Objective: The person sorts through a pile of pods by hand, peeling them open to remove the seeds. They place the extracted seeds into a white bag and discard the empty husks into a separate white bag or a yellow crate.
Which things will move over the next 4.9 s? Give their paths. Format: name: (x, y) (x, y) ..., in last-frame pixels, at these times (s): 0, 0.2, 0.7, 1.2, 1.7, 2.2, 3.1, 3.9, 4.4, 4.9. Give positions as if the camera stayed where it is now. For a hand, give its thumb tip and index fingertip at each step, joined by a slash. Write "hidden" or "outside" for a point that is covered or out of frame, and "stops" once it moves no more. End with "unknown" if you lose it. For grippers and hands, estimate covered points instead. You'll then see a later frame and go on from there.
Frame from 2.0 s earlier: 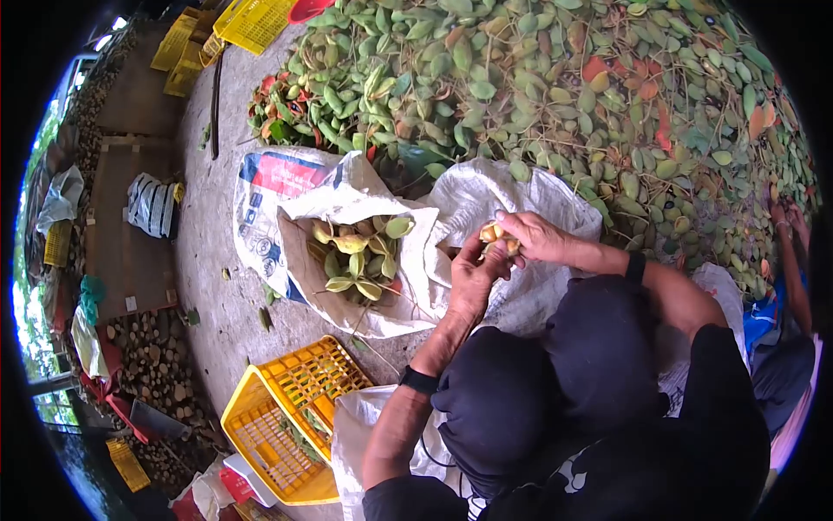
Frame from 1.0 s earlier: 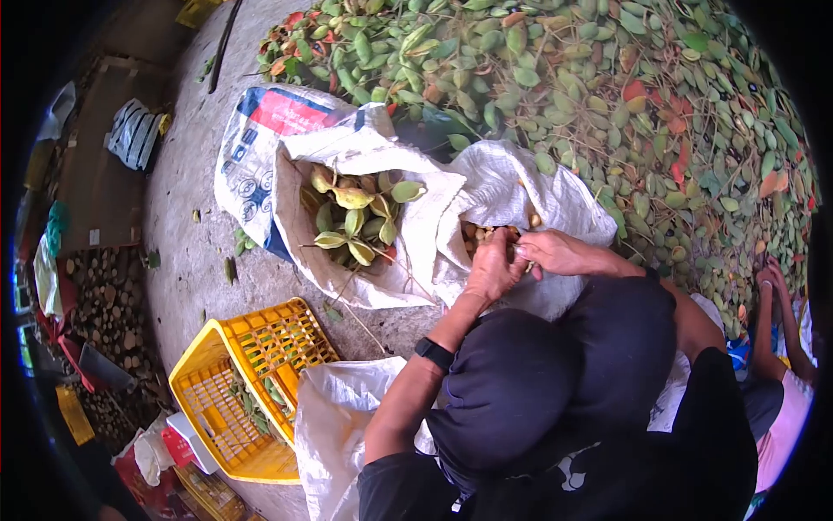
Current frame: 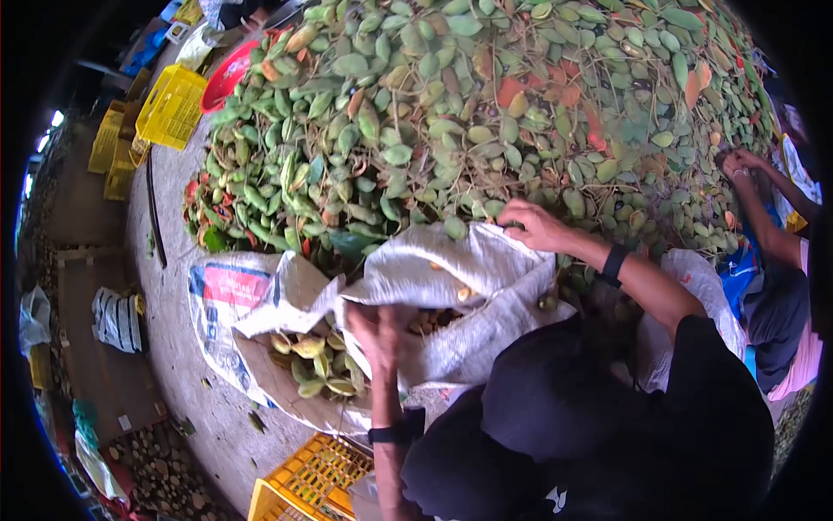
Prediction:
small green pod: hidden hidden (505, 144) (463, 297) (444, 323) (434, 337) (347, 357) hidden hidden hidden
small green pod: hidden hidden hidden hidden hidden hidden hidden (492, 148) (460, 289) (430, 344)
left hand: (393, 316)/(369, 302) (427, 342)/(409, 315) (407, 297)/(397, 274) (461, 293)/(469, 275) (442, 333)/(432, 312) (440, 347)/(428, 334) (347, 373)/(331, 359) (284, 386)/(272, 386) (462, 304)/(459, 281) (429, 360)/(428, 334)
right hand: (506, 226)/(503, 216) (494, 140)/(491, 129) (507, 118)/(490, 142) (465, 292)/(464, 280) (443, 306)/(454, 324) (441, 332)/(439, 322) (441, 319)/(437, 295) (498, 165)/(495, 146) (477, 319)/(471, 293) (429, 333)/(427, 337)

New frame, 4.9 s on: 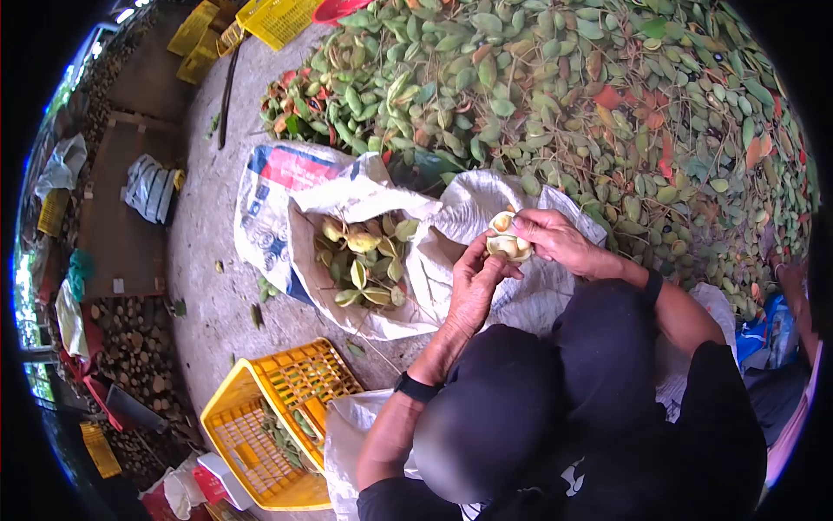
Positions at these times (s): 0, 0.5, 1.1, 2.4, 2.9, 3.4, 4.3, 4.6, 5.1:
small green pod: (508, 238) (508, 249) (513, 273) hidden hidden hidden hidden hidden hidden
long pale green pod: hidden hidden hidden hidden (626, 118) (552, 199) (508, 274) (514, 279) (437, 250)
left hand: (504, 250)/(506, 233) (502, 265)/(495, 244) (509, 259)/(501, 244) (516, 301)/(505, 274) (495, 265)/(484, 244) (544, 202)/(536, 205) (511, 285)/(493, 261) (512, 283)/(505, 259) (499, 280)/(488, 259)
right hand: (515, 223)/(505, 234) (501, 232)/(506, 251) (520, 271)/(521, 275) (576, 182)/(575, 167) (629, 127)/(634, 122) (574, 210)/(570, 198) (514, 267)/(520, 270) (515, 271)/(523, 274) (454, 265)/(440, 240)

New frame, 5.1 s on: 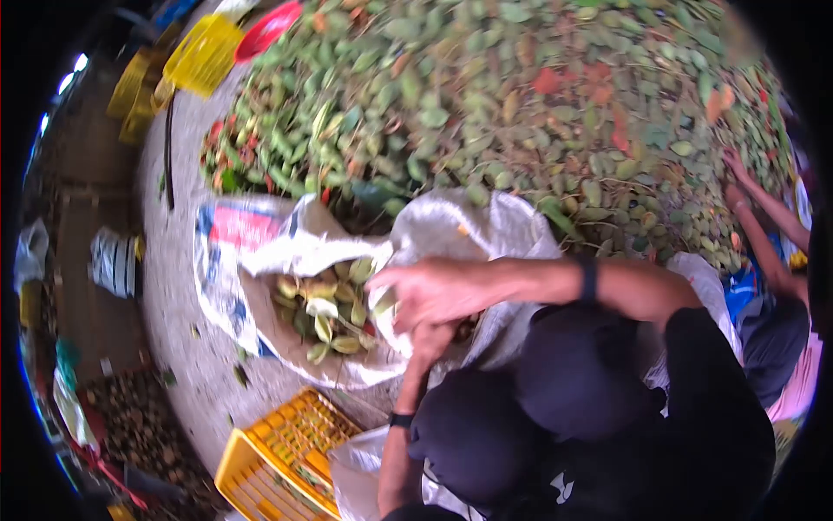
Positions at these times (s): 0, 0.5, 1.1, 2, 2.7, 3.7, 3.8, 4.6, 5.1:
pair of open red pods: (547, 81) (547, 81) (563, 80) (466, 229) (327, 268) (344, 291) stops
pair of split green-orange pods: hidden hidden hidden hidden hidden (533, 106) (523, 127) (437, 256) (471, 267)
left hand: (462, 310)/(447, 289) (384, 265)/(391, 271) (448, 281)/(445, 273) (428, 268)/(423, 246) (313, 257)/(280, 251) (473, 187)/(457, 162) (527, 157)/(512, 144) (469, 284)/(464, 260) (481, 269)/(470, 248)
right hand: (404, 321)/(385, 294) (514, 156)/(511, 153) (565, 85)/(566, 64) (544, 236)/(510, 214) (553, 206)/(548, 206) (558, 126)/(546, 112) (554, 160)/(544, 137) (471, 259)/(460, 241) (491, 277)/(483, 252)

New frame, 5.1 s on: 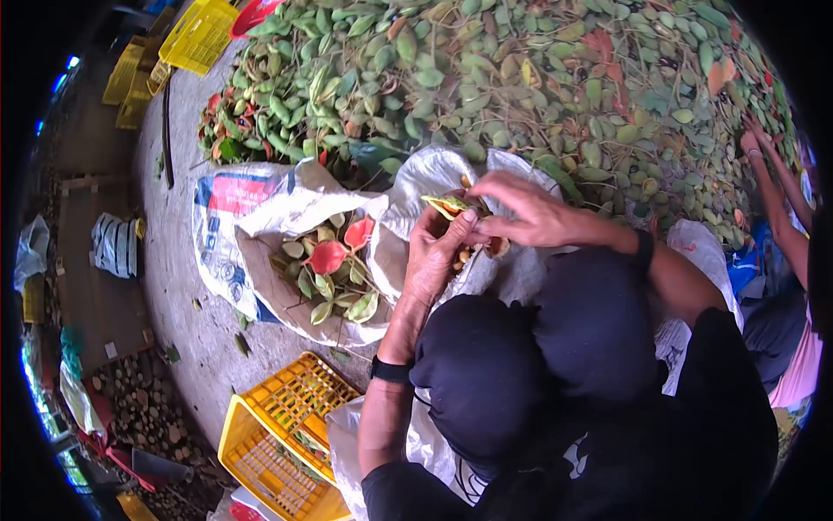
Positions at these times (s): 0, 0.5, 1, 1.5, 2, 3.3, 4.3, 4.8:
pair of split green-orange pods: (466, 219) (479, 242) (502, 242) (307, 266) (288, 261) stops
cluster of large green pods: hidden hidden hidden hidden hidden (644, 99) (472, 273) (476, 273)
left hand: (472, 211)/(462, 194) (482, 221)/(469, 219) (466, 243)/(455, 228) (465, 301)/(455, 266) (474, 295)/(471, 276) (623, 120)/(592, 65) (436, 258)/(466, 271) (444, 252)/(464, 264)
right hand: (484, 223)/(476, 199) (481, 218)/(489, 223) (473, 233)/(491, 230) (317, 252)/(319, 234) (580, 175)/(600, 153) (662, 75)/(636, 55) (469, 251)/(464, 239) (467, 269)/(454, 235)

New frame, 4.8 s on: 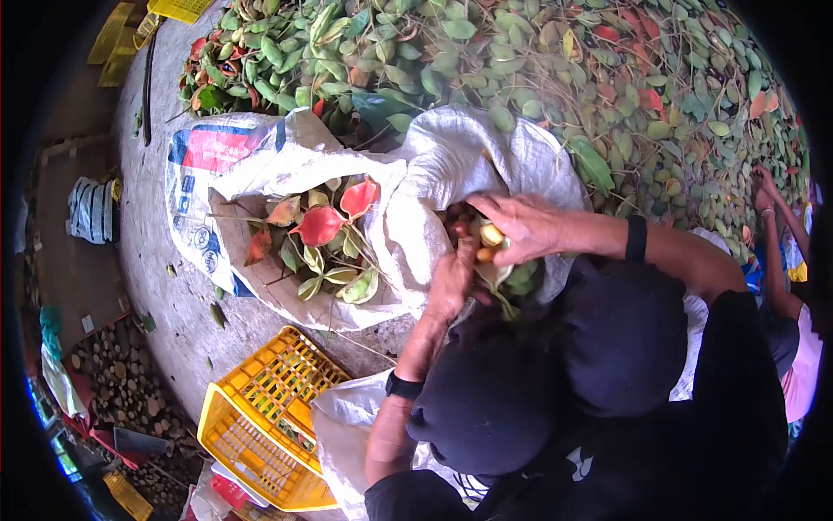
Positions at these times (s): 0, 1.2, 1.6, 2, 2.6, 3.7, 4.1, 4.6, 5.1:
cluster of large green pods: (502, 263) (479, 250) (460, 231) (459, 221) (462, 211) (415, 236) (454, 240) (459, 233) (455, 230)
left hand: (469, 235)/(485, 249) (503, 253)/(463, 212) (458, 224)/(428, 192) (494, 242)/(422, 186) (484, 240)/(424, 181) (375, 230)/(377, 186) (488, 267)/(464, 223) (473, 248)/(454, 223) (472, 234)/(468, 222)
right hand: (494, 257)/(480, 215) (520, 270)/(498, 254) (516, 276)/(498, 251) (505, 247)/(488, 246) (497, 235)/(492, 215) (526, 217)/(492, 193) (489, 261)/(468, 224) (483, 244)/(477, 228) (479, 210)/(471, 215)

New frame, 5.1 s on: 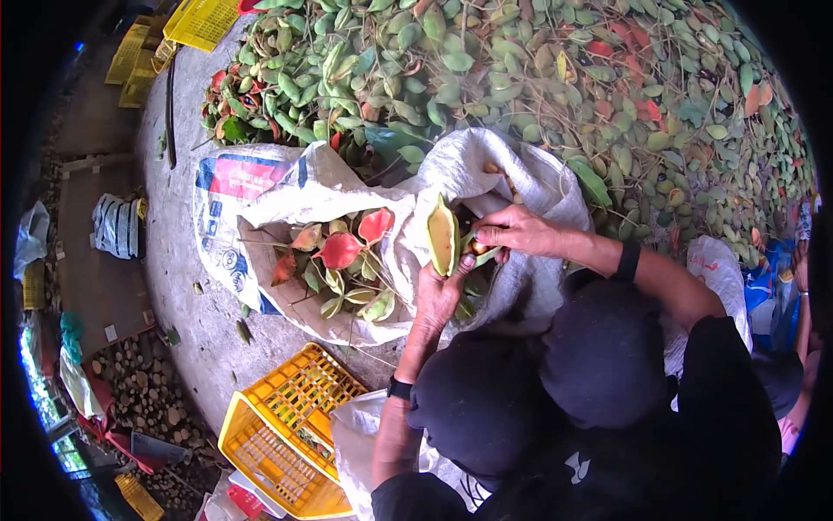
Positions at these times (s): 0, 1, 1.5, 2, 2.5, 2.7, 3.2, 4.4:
cluster of large green pods: (457, 254) (421, 253) (419, 247) (455, 253) (458, 248) (453, 252) (454, 245) (401, 247)
left hand: (472, 257)/(469, 246) (439, 256)/(428, 239) (432, 243)/(423, 229) (482, 278)/(464, 237) (471, 262)/(453, 237) (467, 261)/(460, 243) (463, 253)/(450, 238) (377, 242)/(382, 224)
right hand: (477, 235)/(472, 240) (496, 231)/(493, 226) (472, 262)/(462, 236) (495, 285)/(473, 256) (479, 263)/(486, 254) (474, 238)/(477, 251) (479, 247)/(472, 236) (472, 287)/(459, 260)

